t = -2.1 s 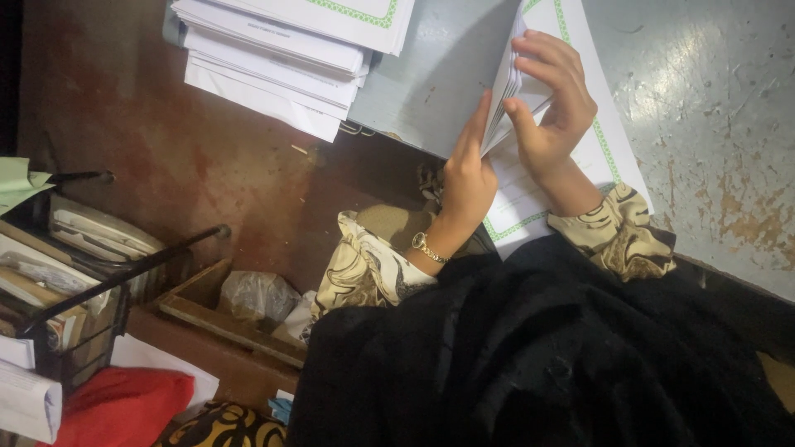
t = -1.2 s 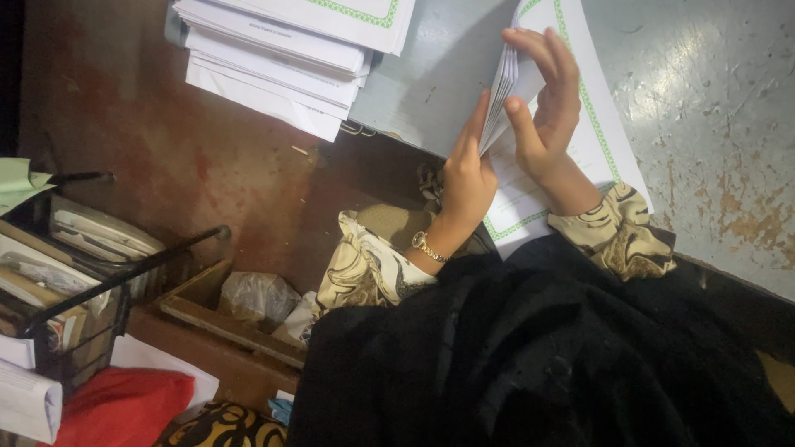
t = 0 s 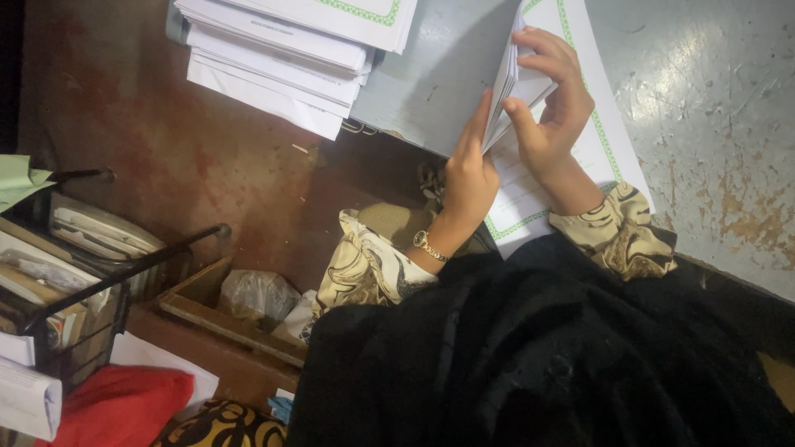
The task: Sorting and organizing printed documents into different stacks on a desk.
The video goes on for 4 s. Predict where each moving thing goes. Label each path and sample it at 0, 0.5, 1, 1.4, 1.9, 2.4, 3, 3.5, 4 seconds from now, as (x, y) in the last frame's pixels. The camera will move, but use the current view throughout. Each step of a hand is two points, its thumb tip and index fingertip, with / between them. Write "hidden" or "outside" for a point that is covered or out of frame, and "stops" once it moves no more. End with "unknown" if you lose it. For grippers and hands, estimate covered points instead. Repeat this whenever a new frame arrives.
bundle of green-bordered printed sheets: (507, 77) (506, 77) (508, 77) (507, 77) (507, 77) (512, 70) (539, 114) (387, 69) (450, 237)
stack of green-bordered folded documents: (591, 143) (591, 143) (591, 143) (591, 143) (591, 143) (591, 143) (659, 166) (688, 159) (650, 141)
left hand: (475, 152)/(487, 97) (475, 152)/(486, 98) (474, 149)/(486, 99) (474, 151)/(487, 98) (476, 151)/(484, 98) (513, 146)/(497, 91) (499, 144)/(489, 153) (291, 142)/(300, 158) (351, 232)/(401, 229)
right hand: (506, 97)/(518, 59) (508, 90)/(516, 61) (541, 87)/(516, 59) (502, 93)/(514, 56) (522, 84)/(532, 41) (500, 118)/(508, 102) (597, 130)/(610, 119) (587, 129)/(625, 80) (576, 280)/(575, 206)

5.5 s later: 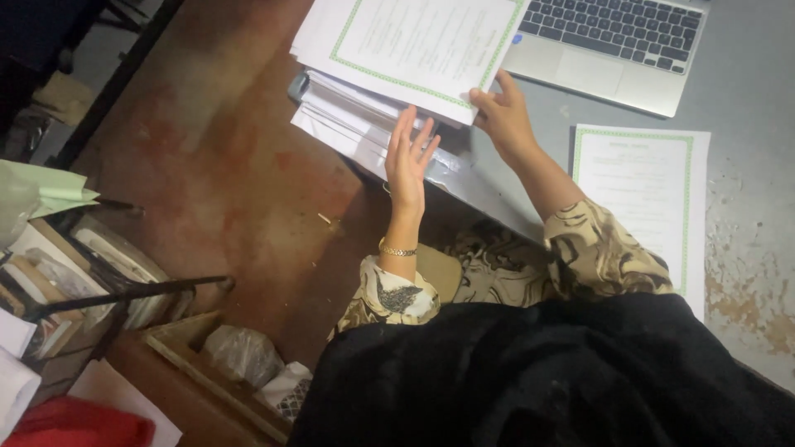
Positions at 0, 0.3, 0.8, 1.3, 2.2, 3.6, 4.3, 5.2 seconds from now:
stack of green-bordered folded documents: (641, 211) (641, 211) (634, 215) (621, 221) (649, 255) (639, 222) (589, 185) (586, 163)
left hand: (405, 132)/(406, 110) (406, 134)/(392, 111) (473, 159)/(486, 155) (531, 200)/(543, 203) (542, 197)/(540, 201) (528, 201)/(513, 176) (543, 220)/(528, 199) (520, 190)/(528, 171)
right hand: (471, 89)/(476, 63) (476, 119)/(480, 91) (645, 298)/(617, 328) (617, 301)/(605, 307) (746, 287)/(733, 285) (676, 277)/(686, 268) (602, 271)/(609, 261) (606, 255)/(622, 234)

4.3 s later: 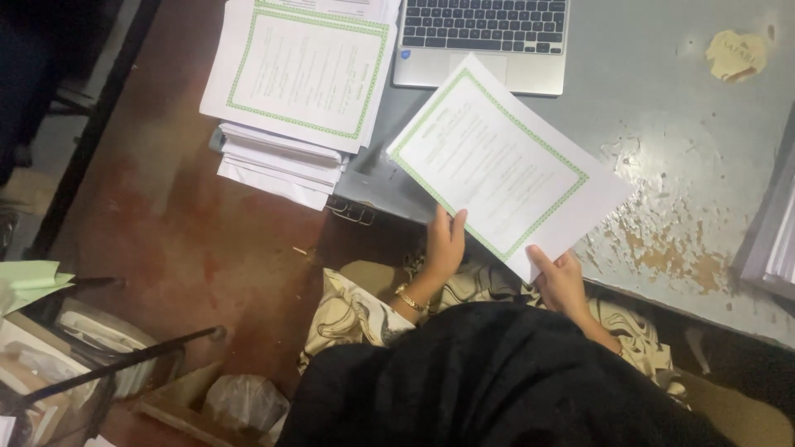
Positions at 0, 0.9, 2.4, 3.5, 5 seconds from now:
stack of green-bordered folded documents: (504, 168) (487, 148) (481, 142) (426, 224) (426, 224)
green-bordered folded document: hidden hidden hidden (483, 137) (453, 135)
left hand: (464, 210)/(451, 193) (430, 188)/(431, 169) (466, 212)/(469, 196) (465, 213)/(467, 197) (390, 194)/(387, 191)
right hand: (530, 246)/(538, 235) (524, 230)/(539, 207) (528, 87)/(548, 58) (534, 86)/(548, 70) (465, 236)/(466, 200)

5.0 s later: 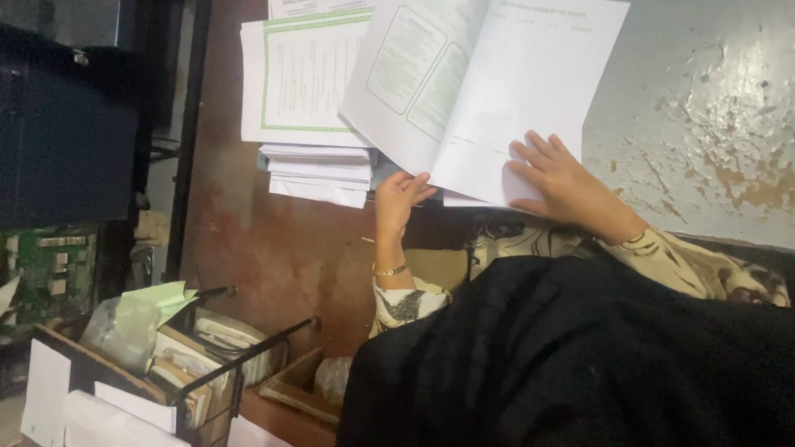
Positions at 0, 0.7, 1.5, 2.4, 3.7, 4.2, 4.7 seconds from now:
green-bordered folded document: (478, 99) (469, 93) (470, 88) (456, 88) (518, 66) (490, 117) (489, 108)
left hand: (424, 176)/(422, 173) (426, 178)/(418, 164) (427, 169)/(424, 164) (425, 176)/(414, 166) (431, 176)/(424, 186) (423, 178)/(428, 170) (449, 206)/(434, 175)
right hand: (511, 205)/(505, 166) (509, 204)/(502, 158) (442, 173)/(443, 142) (526, 171)/(514, 153) unknown

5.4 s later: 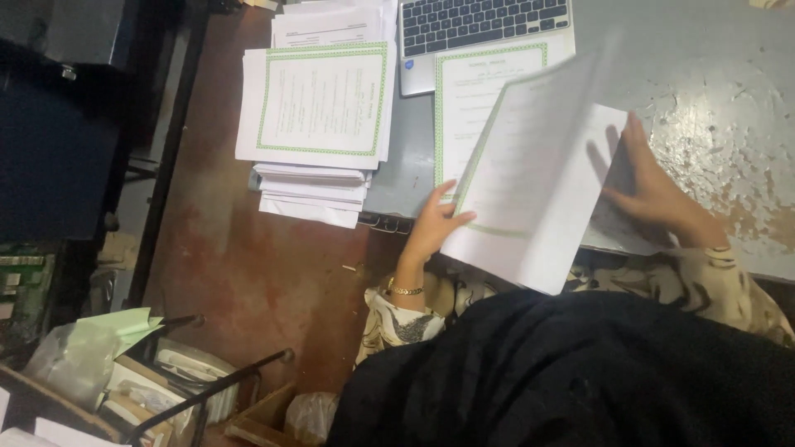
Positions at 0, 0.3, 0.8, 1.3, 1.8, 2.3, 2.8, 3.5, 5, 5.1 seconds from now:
green-bordered folded document: (534, 180) (532, 178) (630, 131) (707, 127) (697, 134) stops
green-bordered folded document: hidden hidden hidden hidden (494, 126) (494, 126) (472, 119) (449, 120) (460, 119) (457, 119)
left hand: (473, 212)/(455, 183) (481, 203)/(471, 185) (500, 240)/(496, 198) (488, 234)/(489, 202) (490, 228)/(485, 211) (444, 220)/(442, 179) (405, 191)/(410, 189) (407, 194)/(416, 192) (446, 204)/(436, 187) (446, 208)/(433, 190)
right hand: (597, 191)/(632, 114) (587, 215)/(598, 142) (645, 225)/(594, 171) (630, 236)/(628, 187) (580, 175)/(573, 159) (580, 174)/(573, 158) (590, 170)/(588, 143) (452, 225)/(463, 170) (472, 207)/(458, 172) (497, 202)/(478, 173)

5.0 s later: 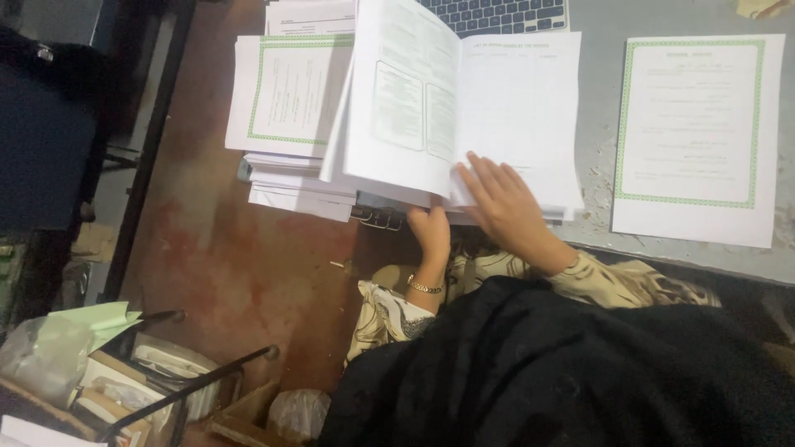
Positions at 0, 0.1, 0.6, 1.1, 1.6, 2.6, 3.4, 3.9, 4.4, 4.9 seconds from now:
green-bordered folded document: (457, 117) (454, 117) (456, 126) (498, 92) (479, 114) (514, 145) (620, 114) (688, 119) (685, 128) (685, 128)
left hand: (441, 201)/(430, 184) (440, 205)/(427, 187) (417, 197)/(408, 191) (405, 187)/(410, 210) (403, 187)/(406, 212) (457, 186)/(430, 165) (496, 224)/(492, 190) (488, 234)/(492, 197) (489, 226)/(495, 204) (460, 220)/(472, 190)
right hand: (467, 204)/(455, 169) (492, 200)/(474, 170) (573, 148)/(569, 144) (774, 32)/(763, 28) (662, 95)/(672, 93) (560, 199)/(585, 140) (664, 175)/(654, 178) (668, 207)/(648, 195) (572, 179)/(574, 152) (568, 166)/(559, 142)

